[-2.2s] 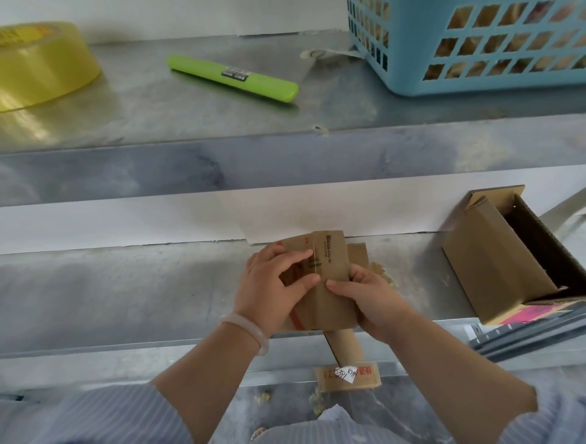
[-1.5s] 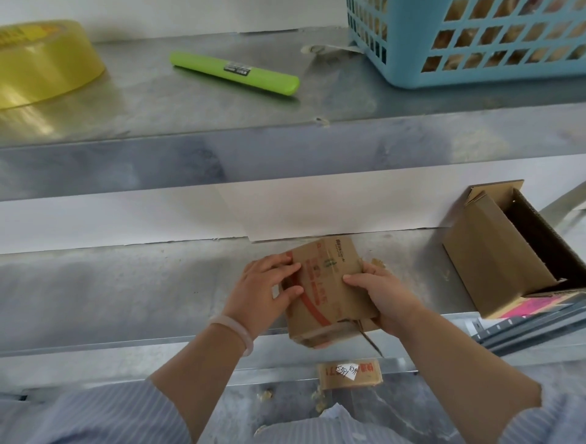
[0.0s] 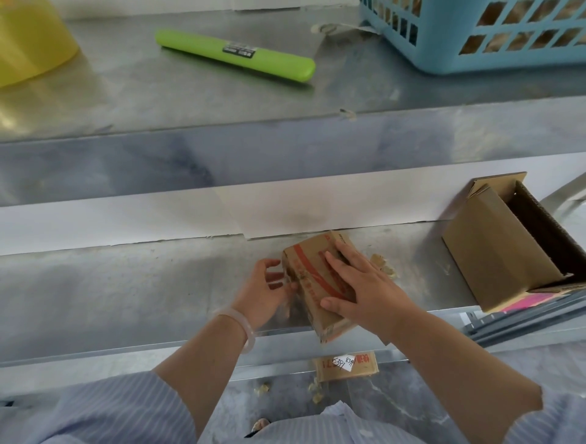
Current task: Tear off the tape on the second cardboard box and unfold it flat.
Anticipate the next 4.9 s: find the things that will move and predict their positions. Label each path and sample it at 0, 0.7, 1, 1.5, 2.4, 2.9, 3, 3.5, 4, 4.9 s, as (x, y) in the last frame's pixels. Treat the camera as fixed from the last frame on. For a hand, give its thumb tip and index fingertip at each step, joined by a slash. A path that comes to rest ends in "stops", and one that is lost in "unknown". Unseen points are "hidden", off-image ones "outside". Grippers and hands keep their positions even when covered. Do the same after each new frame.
small cardboard box with red print: (325, 284) (321, 284) (322, 285) (319, 283) (320, 289) (318, 290) (318, 290) (316, 293) stops
crumpled strip of packing tape: (289, 288) (277, 300) (291, 298) (280, 281) (303, 274) (300, 270) (305, 270) (312, 269) (300, 267) (311, 275)
left hand: (299, 285)/(283, 264) (287, 295)/(285, 281) (297, 299)/(295, 307) (286, 281)/(290, 284) (301, 273)/(307, 274) (304, 273)/(309, 274) (309, 271)/(305, 277) (313, 271)/(312, 269) (307, 275)/(308, 274) (313, 278)/(307, 283)
right hand: (319, 298)/(324, 247) (318, 298)/(324, 249) (319, 299)/(325, 249) (328, 276)/(333, 241) (326, 278)/(329, 239) (327, 278)/(330, 243) (327, 279)/(327, 243) (313, 302)/(314, 251) stops

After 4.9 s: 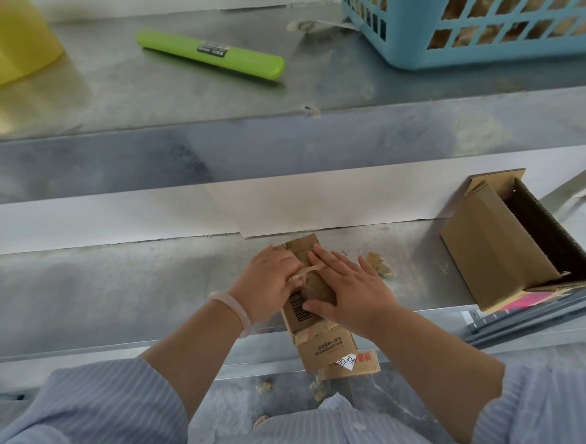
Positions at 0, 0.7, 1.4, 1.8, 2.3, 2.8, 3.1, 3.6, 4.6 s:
small cardboard box with red print: (308, 293) (303, 291) (301, 286) (296, 274) (295, 266) (284, 268) (281, 273) (284, 276) (287, 276)
crumpled strip of packing tape: (304, 273) (290, 256) (287, 260) (307, 236) (339, 258) (330, 254) (324, 252) (324, 262) (316, 259)
left hand: (305, 276)/(300, 281) (296, 283)/(303, 277) (281, 280)/(277, 246) (276, 263)/(249, 236) (286, 254)/(250, 221) (279, 251)/(253, 233) (266, 255)/(247, 227) (305, 292)/(294, 244) (311, 291)/(294, 240)
right hand: (305, 299)/(310, 249) (300, 299)/(316, 238) (305, 291)/(301, 262) (310, 287)/(315, 244) (312, 271)/(335, 232) (297, 279)/(294, 242) (304, 279)/(298, 252) (313, 274)/(308, 252) (320, 260)/(320, 264)

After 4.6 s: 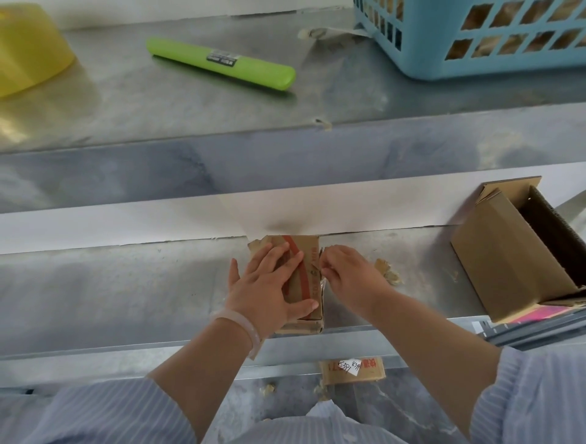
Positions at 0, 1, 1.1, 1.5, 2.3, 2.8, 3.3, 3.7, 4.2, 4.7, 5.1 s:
small cardboard box with red print: (293, 282) (293, 285) (293, 285) (293, 285) (294, 284) (309, 286) (294, 289) (282, 291) (281, 293) (282, 296) (289, 294)
crumpled strip of packing tape: (322, 265) (308, 268) (314, 271) (304, 268) (339, 271) (322, 256) (303, 259) (289, 266) (289, 265) (284, 266) (287, 271)
left hand: (317, 298)/(301, 246) (317, 298)/(288, 238) (317, 297)/(289, 238) (316, 299)/(289, 237) (320, 295)/(288, 238) (294, 275)/(289, 241) (285, 287)/(284, 254) (280, 296)/(267, 254) (267, 292)/(263, 259) (275, 299)/(284, 271) (239, 291)/(245, 284)
right hand: (326, 266)/(326, 271) (317, 265)/(317, 271) (320, 271)/(320, 276) (302, 274)/(297, 269) (352, 276)/(348, 274) (342, 259)/(322, 255) (298, 272)/(296, 267) (294, 274)/(292, 276) (299, 275)/(297, 274) (295, 274)/(296, 229) (278, 290)/(268, 272)

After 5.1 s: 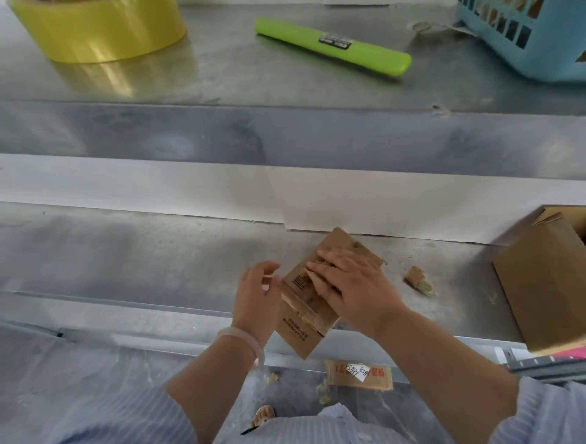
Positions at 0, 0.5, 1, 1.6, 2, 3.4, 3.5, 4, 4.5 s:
small cardboard box with red print: (325, 284) (323, 283) (328, 278) (328, 254) (342, 253) (346, 258) (345, 258) stops
crumpled strip of packing tape: (328, 261) (312, 279) (317, 272) (357, 244) (381, 269) (350, 233) (351, 233) (373, 231) (403, 269)
left hand: (276, 274)/(282, 267) (296, 316)/(302, 317) (300, 295)/(310, 284) (302, 254)/(273, 234) (310, 243)/(311, 231) (303, 237)/(308, 226) (309, 237)/(304, 212) (353, 251)/(339, 224) (347, 248)/(344, 218)
right hand: (316, 278)/(306, 260) (315, 282)/(306, 256) (318, 321)/(309, 250) (323, 282)/(348, 214) (345, 285)/(378, 225) (365, 223)/(361, 230) (366, 223)/(361, 229) (387, 221)/(380, 227) (448, 250)/(439, 243)

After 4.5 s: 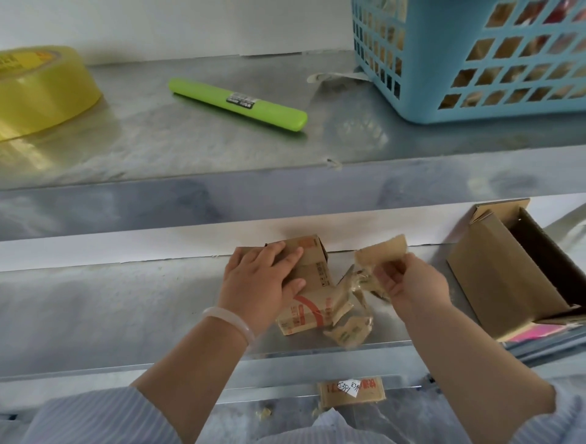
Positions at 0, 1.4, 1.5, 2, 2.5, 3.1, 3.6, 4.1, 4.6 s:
small cardboard box with red print: (300, 284) (323, 306) (323, 304) (323, 306) (325, 305) (320, 308) (321, 309) (328, 308) (332, 305)
crumpled strip of packing tape: (364, 284) (312, 264) (314, 263) (312, 263) (310, 266) (317, 268) (318, 271) (344, 276) (403, 271)
left hand: (304, 275)/(300, 244) (301, 313)/(291, 281) (300, 312)/(294, 278) (296, 305)/(298, 281) (296, 307)/(297, 279) (297, 303)/(295, 274) (306, 302)/(305, 275) stops
right hand: (401, 258)/(392, 253) (302, 281)/(302, 278) (303, 284)/(308, 277) (305, 283)/(306, 296) (300, 287)/(303, 289) (340, 278)/(338, 258) (332, 286)/(331, 244) (357, 270)/(350, 269) (400, 267)/(398, 264)

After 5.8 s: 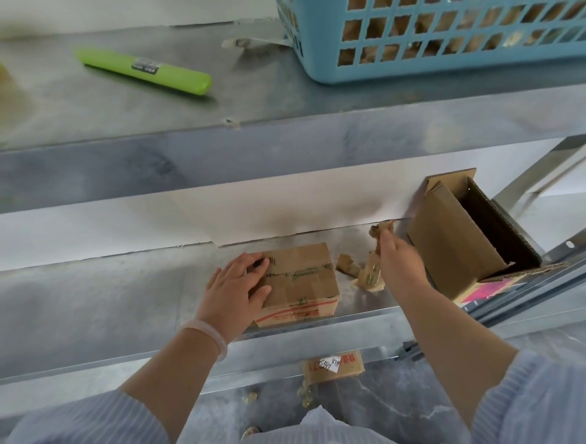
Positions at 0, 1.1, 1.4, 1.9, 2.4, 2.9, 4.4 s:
small cardboard box with red print: (295, 284) (282, 275) (279, 271) (278, 265) (271, 259) (274, 279) (271, 269)
left hand: (268, 283)/(268, 256) (252, 288)/(260, 278) (265, 292)/(252, 241) (265, 266)/(238, 228) (216, 286)/(231, 257) (238, 271)/(239, 253) (256, 290)/(230, 233)
right hand: (384, 231)/(372, 248) (313, 276)/(304, 269) (301, 284)/(302, 231) (297, 259)/(308, 220) (339, 252)/(328, 251) (302, 257)/(302, 238) (283, 272)/(305, 243)

